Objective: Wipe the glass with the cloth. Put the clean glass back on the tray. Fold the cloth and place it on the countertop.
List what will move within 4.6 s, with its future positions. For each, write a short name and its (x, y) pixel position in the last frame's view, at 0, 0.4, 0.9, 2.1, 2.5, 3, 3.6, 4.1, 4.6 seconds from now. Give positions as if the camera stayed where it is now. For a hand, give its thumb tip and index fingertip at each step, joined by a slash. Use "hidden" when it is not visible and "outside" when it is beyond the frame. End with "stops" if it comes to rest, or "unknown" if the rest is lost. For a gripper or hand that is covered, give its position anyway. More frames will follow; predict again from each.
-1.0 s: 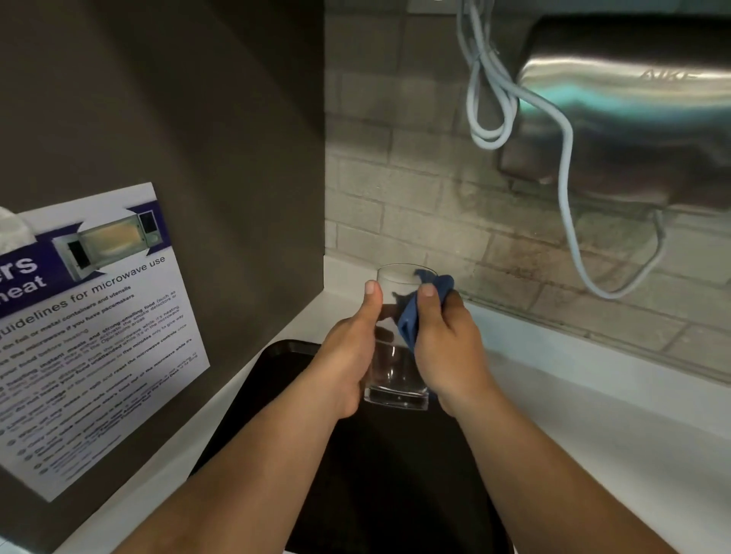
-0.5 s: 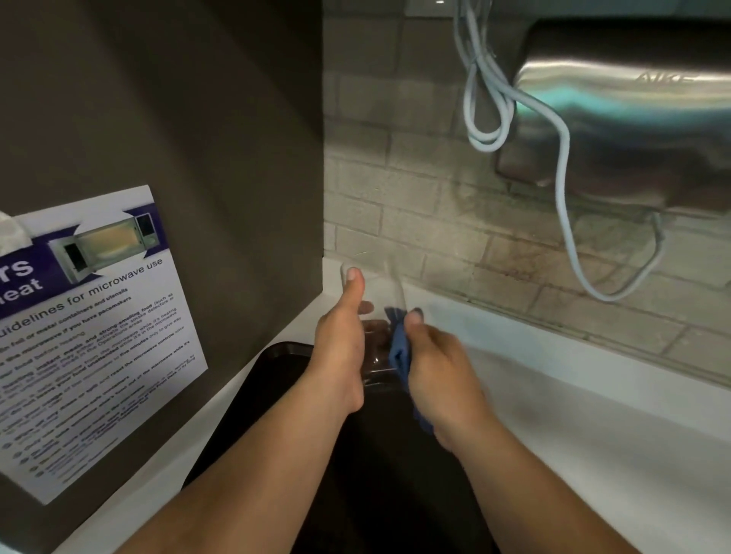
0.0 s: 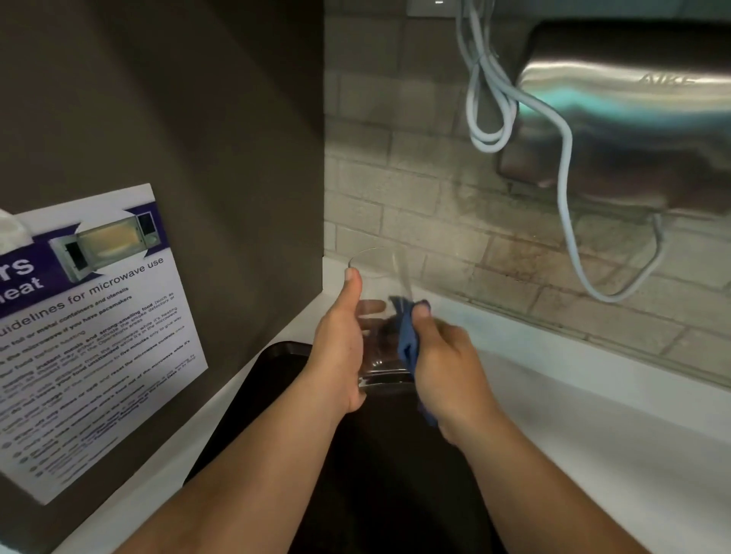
clear drinking glass: (382, 322) (385, 328) (367, 332) (335, 388) (350, 407) stops
blue cloth: (408, 345) (417, 314) (398, 348) (446, 390) (452, 398) (469, 399) (497, 391) (580, 433) outside
left hand: (356, 265)/(393, 306) (363, 274)/(403, 312) (338, 272)/(377, 314) (350, 399)/(335, 366) (363, 324)/(351, 300) (467, 371)/(450, 372) (495, 327)/(506, 322) (562, 392)/(566, 381) outside/(563, 552)
right hand: (417, 301)/(388, 344) (392, 315)/(414, 287) (388, 334)/(377, 357) (463, 362)/(425, 362) (484, 395)/(426, 373) (504, 349)/(468, 363) (526, 350)/(532, 339) (619, 395)/(605, 391) outside

